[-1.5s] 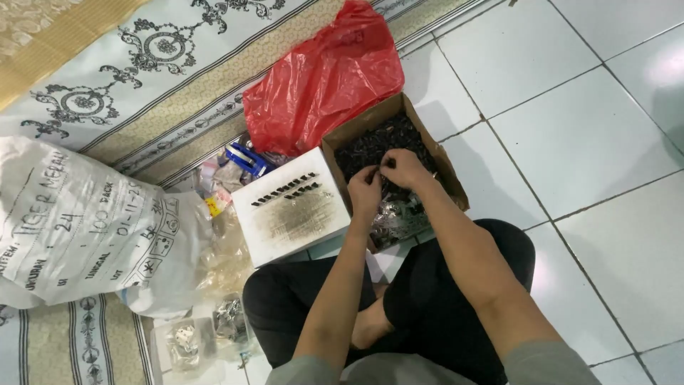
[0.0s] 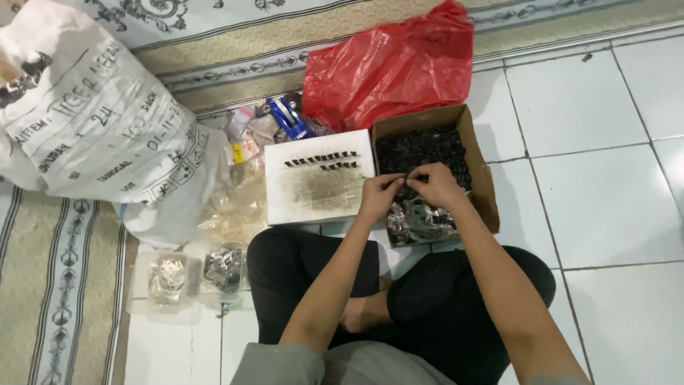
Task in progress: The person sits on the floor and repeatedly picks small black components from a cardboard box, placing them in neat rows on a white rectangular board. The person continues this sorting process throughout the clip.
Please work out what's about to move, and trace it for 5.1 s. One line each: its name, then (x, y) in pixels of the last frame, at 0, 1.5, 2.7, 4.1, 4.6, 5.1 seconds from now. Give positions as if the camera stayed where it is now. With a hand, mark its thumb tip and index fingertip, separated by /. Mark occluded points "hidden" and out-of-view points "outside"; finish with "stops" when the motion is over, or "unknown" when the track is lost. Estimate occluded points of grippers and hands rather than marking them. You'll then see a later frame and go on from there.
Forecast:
small black component: (406, 176) (317, 168) stops
left hand: (403, 180)/(405, 174) (312, 178)/(310, 167) (397, 187)/(400, 174) (412, 170)/(415, 170) (405, 183)/(402, 180) (407, 185)/(405, 183)
right hand: (407, 180)/(408, 178) (330, 167)/(330, 165) (464, 189)/(471, 180) (427, 169)/(426, 171) (432, 180)/(430, 178) (424, 180)/(424, 187)

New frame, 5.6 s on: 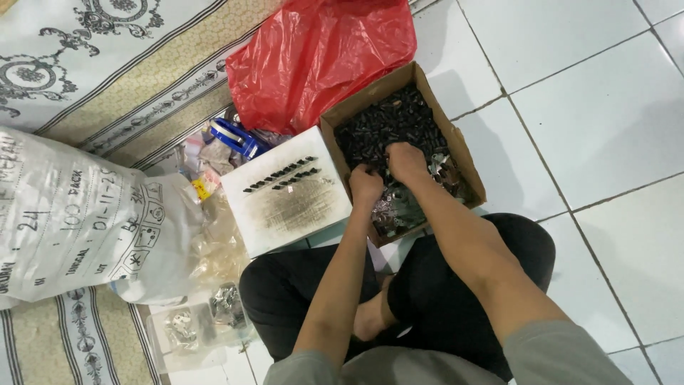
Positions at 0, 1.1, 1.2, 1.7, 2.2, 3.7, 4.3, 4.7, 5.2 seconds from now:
left hand: (374, 173)/(373, 168) (374, 156)/(373, 155) (374, 157)/(373, 155) (372, 160)/(371, 158) (375, 166)/(376, 162) (379, 157)/(380, 155) stops
right hand: (392, 155)/(396, 168) (389, 151)/(391, 145) (386, 151)/(391, 145) (399, 160)/(396, 153) (400, 155)/(400, 158) (381, 152)/(378, 148) (383, 154)/(382, 149) stops

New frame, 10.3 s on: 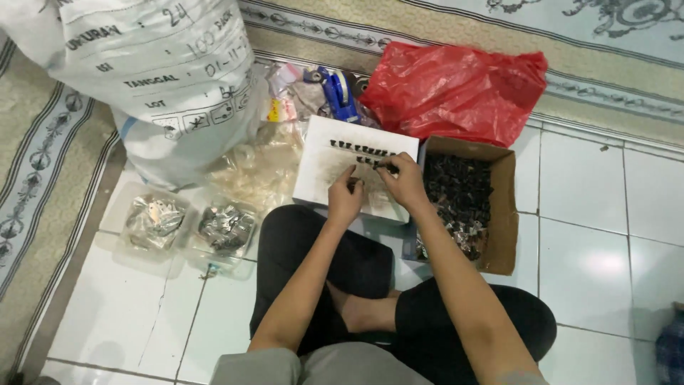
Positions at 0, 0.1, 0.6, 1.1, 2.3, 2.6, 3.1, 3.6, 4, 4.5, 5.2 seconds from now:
small black component: (378, 165) (360, 159) (349, 152) (349, 158) stops
small black component: hidden hidden hidden hidden hidden hidden hidden (459, 196) (455, 193) (445, 198) (450, 192)
left hand: (359, 181)/(354, 166) (350, 180)/(345, 162) (346, 170)/(340, 152) (343, 171)/(338, 154) (431, 201)/(431, 200) (448, 203)/(449, 201) (449, 202)/(446, 196) (456, 195)/(455, 191) (449, 192)/(443, 189) (447, 198)/(444, 194) (450, 193)/(448, 189)
right hand: (380, 168)/(381, 162) (364, 162)/(363, 157) (356, 157)/(355, 152) (358, 157)/(357, 147) (449, 209)/(447, 205) (454, 197)/(450, 199) (451, 211)/(453, 209) (466, 199)/(462, 199) (463, 197)/(460, 195) (448, 200)/(446, 203) (456, 193)/(452, 193)

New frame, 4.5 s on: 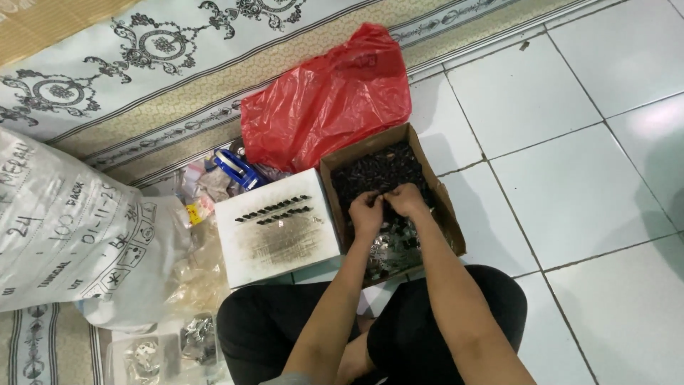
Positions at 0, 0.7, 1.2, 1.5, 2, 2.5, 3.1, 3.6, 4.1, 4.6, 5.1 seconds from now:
small black component: (382, 195) (379, 188) (382, 193) (379, 191) (361, 198) (277, 227) (257, 215) stops
left hand: (380, 195)/(378, 192) (377, 191)/(377, 186) (379, 196)/(382, 189) (376, 195)/(380, 187) (356, 203)/(359, 193) (271, 238)/(267, 225) (256, 242)/(245, 225) (253, 241)/(246, 225) (263, 243)/(257, 225) (365, 214)/(365, 205) (375, 202)/(374, 195)
right hand: (386, 194)/(390, 196) (385, 186)/(385, 186) (383, 194)/(386, 194) (380, 193)/(383, 193) (360, 201)/(366, 195) (287, 223)/(287, 215) (270, 209)/(268, 206) (273, 213)/(269, 210) (325, 182)/(325, 172) (407, 223)/(415, 215) (394, 203)/(395, 202)

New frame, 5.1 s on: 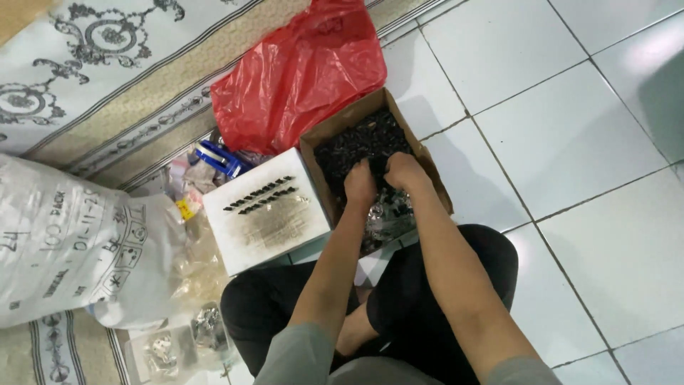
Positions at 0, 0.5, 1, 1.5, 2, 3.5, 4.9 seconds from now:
small black component: hidden (374, 159) (378, 166) (376, 163) (374, 159) (370, 159) (243, 219)
left hand: (367, 176)/(366, 168) (370, 161)/(370, 158) (379, 169)/(378, 167) (370, 171)/(369, 169) (370, 165)/(371, 166) (371, 161)/(373, 158) (235, 231)/(232, 220)
right hand: (387, 174)/(388, 173) (376, 162)/(378, 159) (379, 165)/(389, 163) (386, 162)/(387, 162) (378, 156)/(381, 157) (373, 157)/(375, 157) (255, 212)/(252, 205)

